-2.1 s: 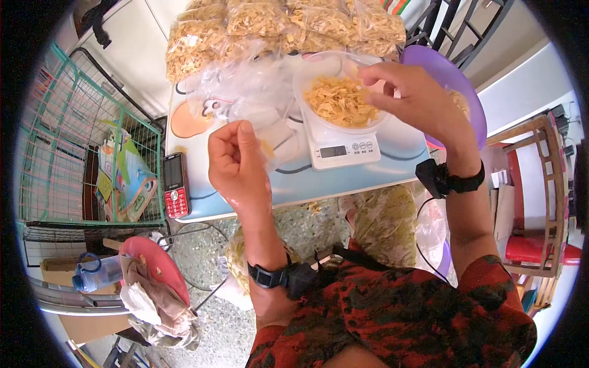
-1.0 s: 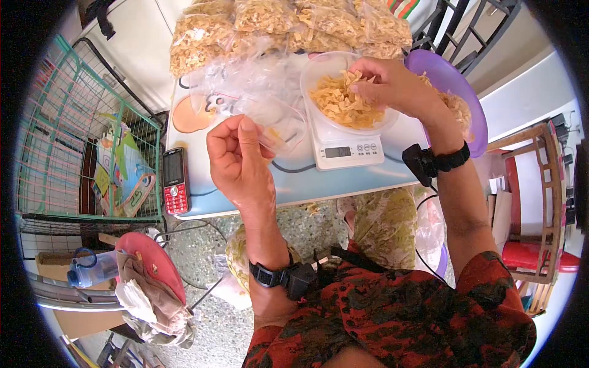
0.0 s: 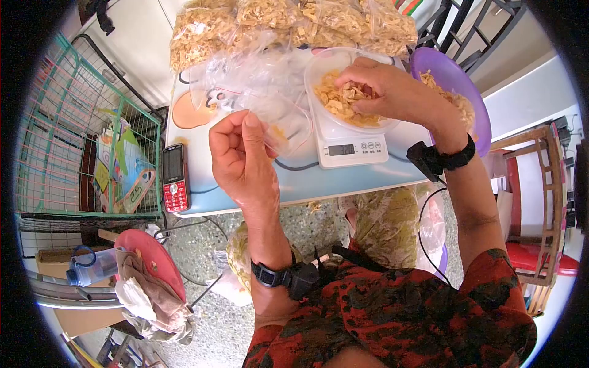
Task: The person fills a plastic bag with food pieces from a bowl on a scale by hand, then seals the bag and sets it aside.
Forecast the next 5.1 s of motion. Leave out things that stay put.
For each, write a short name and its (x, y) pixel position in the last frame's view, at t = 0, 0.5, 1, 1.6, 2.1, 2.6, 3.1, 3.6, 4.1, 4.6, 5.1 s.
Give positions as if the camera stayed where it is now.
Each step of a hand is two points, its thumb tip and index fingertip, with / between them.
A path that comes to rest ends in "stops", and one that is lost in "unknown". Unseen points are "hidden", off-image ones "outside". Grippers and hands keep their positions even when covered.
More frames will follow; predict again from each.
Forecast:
clear zip plastic bag: (283, 130) (280, 134) (286, 140) (286, 135) (273, 152) (274, 159) (269, 165) (261, 171) (256, 160) (262, 148) (280, 141)
bunch of yellow food strips: (355, 92) (365, 75) (378, 51) (359, 44) (273, 134) (269, 147) (264, 149) hidden hidden hidden hidden
left hand: (250, 117)/(246, 115) (247, 117)/(244, 116) (261, 117)/(260, 120) (251, 115)/(256, 126) (242, 119)/(250, 129) (247, 126)/(249, 130) (246, 125)/(252, 127) (240, 129)/(245, 129) (226, 128)/(234, 134) (215, 129)/(224, 135) (239, 121)/(247, 124)
right hand: (359, 105)/(343, 85) (372, 81)/(364, 69) (394, 51)/(386, 41) (373, 51)/(367, 33) (291, 147)/(280, 135) (287, 158)/(283, 150) (285, 156)/(277, 144) (261, 151)/(266, 143) (267, 205)/(258, 174) (332, 122)/(324, 106) (342, 108)/(325, 88)

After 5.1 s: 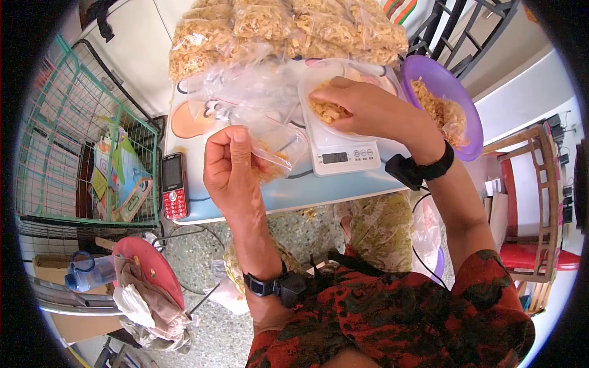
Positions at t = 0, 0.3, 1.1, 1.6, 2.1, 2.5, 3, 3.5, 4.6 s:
clear zip plastic bag: (276, 149) (276, 149) (276, 149) (276, 148) (275, 149) (275, 149) (277, 149) (279, 151) (271, 169)
bunch of yellow food strips: hidden (342, 98) (359, 69) (359, 86) (357, 96) (355, 92) (360, 74) (362, 66) (270, 156)
right hand: (335, 117)/(318, 98) (339, 109)/(332, 92) (373, 70)/(363, 64) (367, 89)/(362, 77) (354, 104)/(349, 76) (354, 100)/(350, 85) (365, 75)/(359, 64) (372, 69)/(368, 58) (290, 160)/(278, 153)

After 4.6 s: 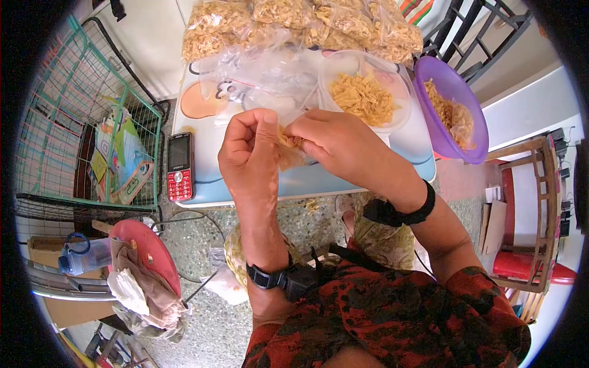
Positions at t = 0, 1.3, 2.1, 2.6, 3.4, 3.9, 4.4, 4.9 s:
clear zip plastic bag: (291, 151) (288, 151) (288, 128) (296, 124) stops
bunch of yellow food strips: hidden hidden hidden hidden hidden (377, 75) (372, 81) (359, 93)
left hand: (266, 112)/(269, 115) (270, 116)/(271, 117) (246, 115)/(242, 107) (260, 108)/(256, 103) (262, 112)/(257, 102) stops
right hand: (308, 144)/(297, 136) (292, 145)/(287, 136) (375, 85)/(365, 81) (358, 100)/(356, 91) (372, 104)/(362, 82) (379, 79)/(378, 76) (366, 84)/(367, 78) (358, 104)/(357, 86)

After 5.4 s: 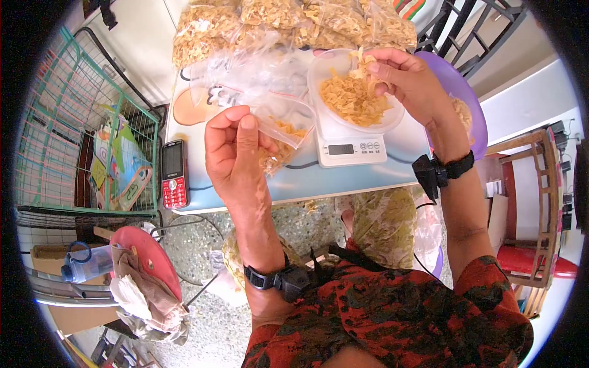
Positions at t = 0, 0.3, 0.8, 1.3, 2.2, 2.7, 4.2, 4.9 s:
clear zip plastic bag: (283, 131) (284, 130) (282, 139) (267, 144) (265, 139) (262, 146) (273, 130) (277, 130)
bunch of yellow food strips: (364, 68) (375, 64) (293, 115) (274, 122) (264, 124) hidden hidden hidden
left hand: (248, 118)/(245, 111) (250, 117)/(246, 110) (254, 118)/(250, 111) (244, 123)/(240, 116) (238, 121)/(235, 115) (237, 124)/(230, 121) (241, 122)/(236, 114) (244, 119)/(239, 113)
right hand: (374, 65)/(367, 64) (389, 60)/(375, 53) (303, 110)/(292, 109) (276, 121)/(280, 113) (282, 128)/(264, 114) (288, 170)/(274, 154) (367, 64)/(362, 62) (375, 64)/(363, 62)

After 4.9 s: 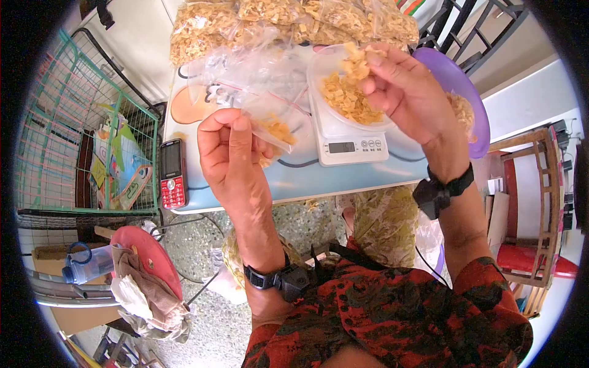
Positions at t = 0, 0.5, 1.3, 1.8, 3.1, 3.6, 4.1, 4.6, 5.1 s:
clear zip plastic bag: (274, 129) (262, 144) (269, 152) (266, 152) (245, 115) (241, 131) (241, 123) (249, 131) (280, 133)
bunch of yellow food strips: (357, 63) (278, 132) (279, 145) hidden hidden hidden hidden hidden hidden
left hand: (241, 119)/(235, 112) (229, 124)/(226, 117) (239, 122)/(238, 118) (232, 125)/(231, 120) (224, 128)/(228, 140) (210, 133)/(206, 120) (214, 128)/(208, 127) (214, 130)/(209, 134) (256, 113)/(250, 111)
right hand: (376, 60)/(364, 58) (281, 140)/(277, 128) (280, 141)/(279, 126) (279, 144)/(271, 138) (264, 76)/(260, 75) (277, 128)/(289, 118) (283, 172)/(271, 146) (315, 146)/(293, 118) (356, 109)/(352, 82)

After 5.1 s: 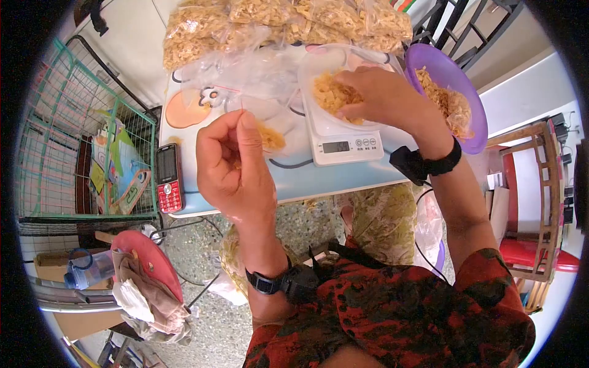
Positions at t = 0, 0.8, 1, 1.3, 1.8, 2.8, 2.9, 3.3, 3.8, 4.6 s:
clear zip plastic bag: (269, 136) (276, 131) (289, 120) (293, 119) (292, 126) (284, 128) (286, 126) (286, 124) (286, 125) (282, 144)
bunch of yellow food strips: hidden (357, 64) (356, 62) (359, 60) (296, 92) hidden hidden hidden hidden hidden
bunch of yellow food strips: hidden hidden hidden hidden hidden hidden hidden (340, 85) (362, 57) (277, 107)
left hand: (244, 117)/(239, 115) (238, 116)/(235, 106) (258, 114)/(254, 104) (266, 113)/(260, 99) (267, 111)/(261, 97) (255, 116)/(256, 107) stops
right hand: (349, 108)/(344, 81) (359, 62)/(353, 52) (363, 56)/(356, 49) (375, 50)/(366, 46) (305, 96)/(296, 84) (352, 78)/(339, 65) (345, 90)/(333, 69) (342, 89)/(332, 77) (372, 54)/(364, 47) (293, 112)/(287, 100)

